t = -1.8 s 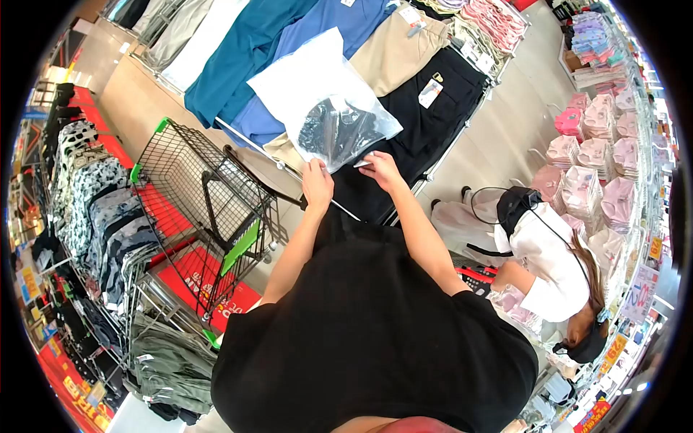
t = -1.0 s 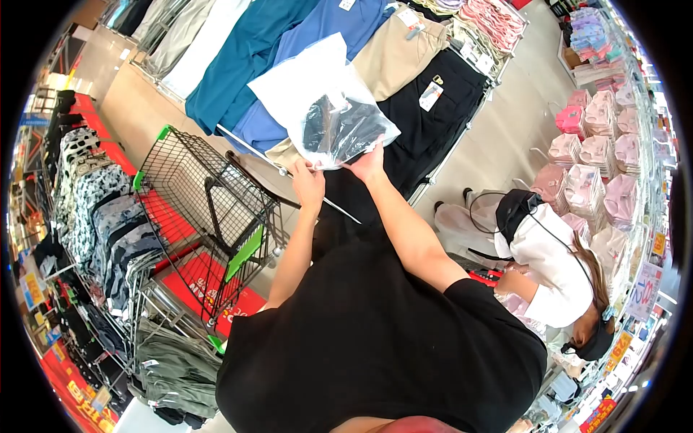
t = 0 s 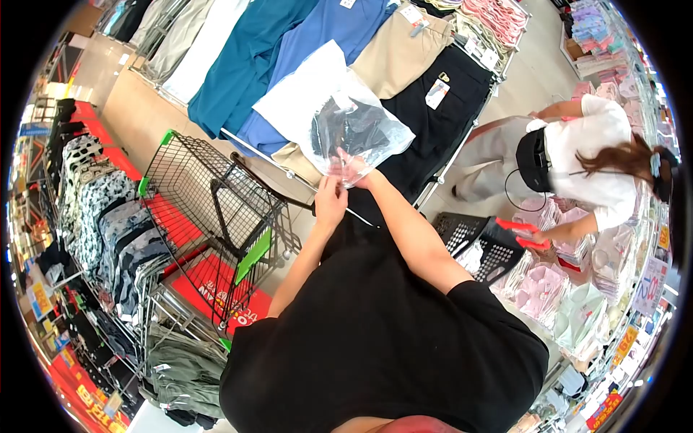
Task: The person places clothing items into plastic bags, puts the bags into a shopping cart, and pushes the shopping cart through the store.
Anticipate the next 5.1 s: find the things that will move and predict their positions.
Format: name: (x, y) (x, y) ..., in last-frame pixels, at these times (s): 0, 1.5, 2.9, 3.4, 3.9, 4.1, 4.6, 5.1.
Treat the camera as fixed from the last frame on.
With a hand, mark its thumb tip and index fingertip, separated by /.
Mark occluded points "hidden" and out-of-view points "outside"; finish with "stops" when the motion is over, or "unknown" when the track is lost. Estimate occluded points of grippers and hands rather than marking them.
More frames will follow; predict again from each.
plastic bag with dark garment: (334, 115) (342, 143) (339, 168) (340, 179) (344, 184) (354, 190) (352, 223) (268, 263)
left hand: (342, 187)/(340, 182) (356, 213)/(350, 223) (359, 235)/(355, 240) (345, 252)/(342, 256) (361, 265)/(359, 266) (375, 259)/(377, 259) (379, 315)/(376, 318) (280, 354)/(280, 351)
right hand: (337, 148)/(331, 159) (387, 172)/(387, 175) (360, 232)/(362, 238) (405, 195)/(406, 202) (439, 182)/(430, 183) (403, 198)/(385, 199) (384, 210)/(369, 219) (352, 241)/(341, 250)

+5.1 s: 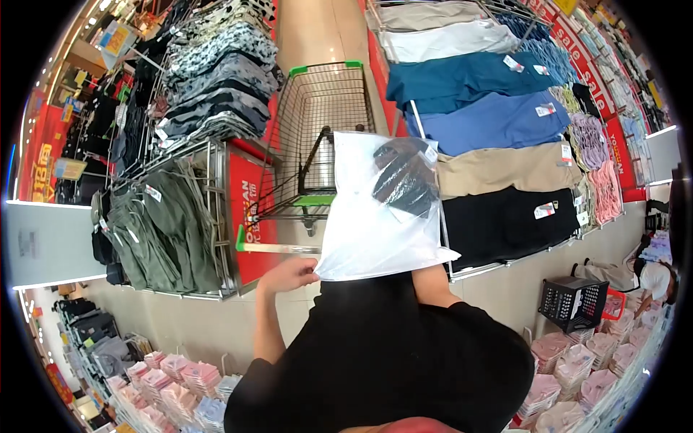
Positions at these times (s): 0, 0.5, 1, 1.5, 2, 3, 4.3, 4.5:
plastic bag with dark garment: (383, 206) (327, 143) (311, 145) stops
shopping cart with green trim: (316, 141) (316, 141) (322, 150) (320, 143) (318, 116) (310, 30) outside outside
left hand: (317, 279)/(317, 277) (262, 215)/(260, 212) (281, 225)/(279, 229) (285, 218)/(279, 228) (284, 181)/(282, 192) (278, 55)/(276, 62) outside outside
right hand: (429, 252)/(413, 253) (374, 150)/(364, 156) (362, 229)/(370, 236) (359, 222)/(368, 231) (364, 178)/(372, 185) (339, 38)/(344, 40) outside outside

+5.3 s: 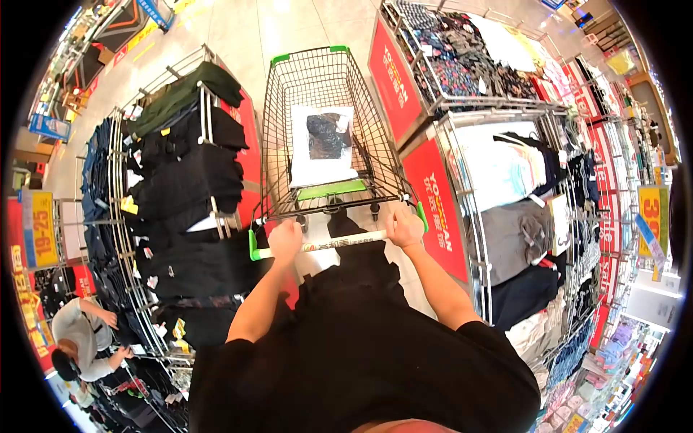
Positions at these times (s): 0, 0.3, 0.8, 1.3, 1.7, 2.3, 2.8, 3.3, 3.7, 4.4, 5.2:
shopping cart with green trim: (324, 141) (306, 81) (293, 17) outside outside outside outside outside outside outside outside
left hand: (295, 223)/(291, 232) (284, 151)/(280, 161) (268, 62)/(264, 69) (264, 13)/(261, 19) outside outside outside outside outside outside outside
right hand: (389, 215)/(397, 220) (372, 137)/(379, 142) (343, 52)/(349, 55) (327, 15)/(330, 17) (320, 2)/(322, 6) outside outside outside outside (475, 5)/(470, 6) (490, 28)/(486, 25)

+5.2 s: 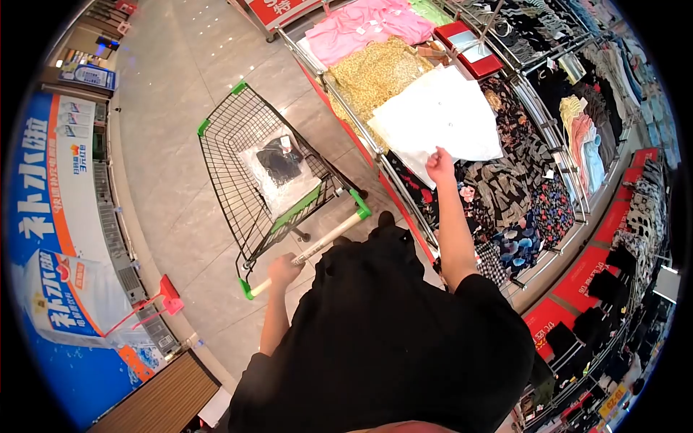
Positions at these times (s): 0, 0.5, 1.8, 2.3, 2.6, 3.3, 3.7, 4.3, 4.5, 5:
shopping cart with green trim: (273, 173) (245, 155) (201, 76) (216, 37) (226, 14) outside outside outside outside outside
empty white plastic bag: (437, 119) (295, 155) (229, 90) (228, 58) (233, 39) outside outside outside outside outside
left hand: (303, 263)/(295, 263) (295, 267)/(290, 264) (192, 144)/(194, 142) (186, 100)/(188, 99) (189, 66)/(192, 65) (224, 14)/(228, 14) outside outside outside outside
right hand: (435, 146)/(436, 154) (307, 210)/(313, 213) (224, 124)/(231, 123) (214, 84)/(219, 86) (213, 62)/(217, 64) (248, 12)/(252, 16) outside outside outside outside

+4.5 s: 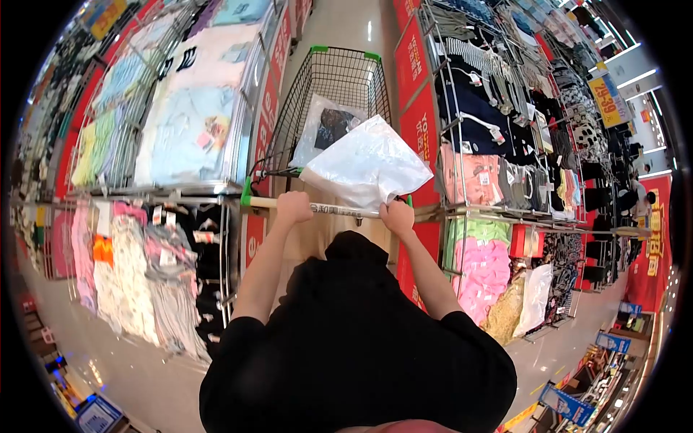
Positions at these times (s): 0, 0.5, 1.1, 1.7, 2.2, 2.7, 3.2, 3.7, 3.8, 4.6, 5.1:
shopping cart with green trim: (334, 124) (344, 77) (353, 39) (358, 11) outside outside outside outside outside outside outside
empty white plastic bag: (368, 166) (380, 85) (379, 31) outside outside outside outside outside outside outside outside
left hand: (305, 210)/(301, 208) (321, 118)/(317, 118) (338, 42)/(332, 44) (338, 2)/(337, 3) outside outside outside outside outside outside outside
right hand: (381, 203)/(390, 211) (390, 117)/(395, 123) (390, 51)/(394, 57) (385, 8)/(388, 13) outside outside outside outside outside outside outside

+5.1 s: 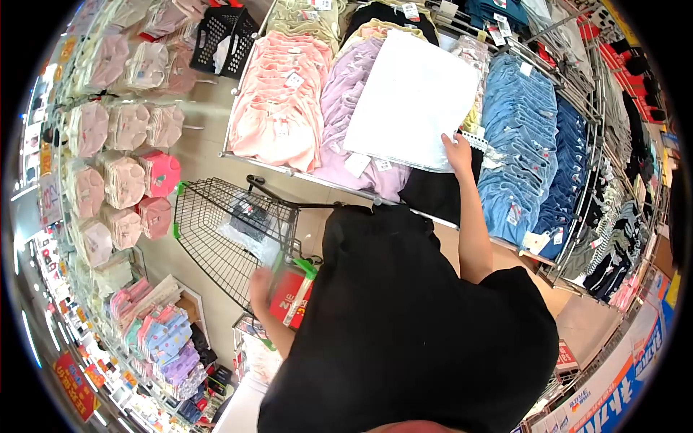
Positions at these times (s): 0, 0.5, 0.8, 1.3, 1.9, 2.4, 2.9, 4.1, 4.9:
empty white plastic bag: (412, 102) (431, 97) (411, 110) stops
pink shorts: (276, 128) (276, 128) (276, 128) (282, 128) (238, 125) (276, 129) (310, 88) (304, 95) (391, 159)
left hand: (268, 269)/(269, 271) (283, 143)/(269, 123) (262, 124)/(247, 101) (263, 116)/(260, 107) (213, 118)/(208, 102) (235, 123)/(227, 93) (242, 102)/(243, 79) (290, 88)/(303, 61) (369, 144)/(382, 131)
right hand: (442, 136)/(447, 138) (463, 147)/(475, 143) (487, 173)/(501, 167) (371, 143)/(372, 127) (317, 105)/(314, 80) (304, 107)/(292, 65) (347, 78)/(346, 66) (293, 92)/(295, 63) (434, 116)/(440, 104)

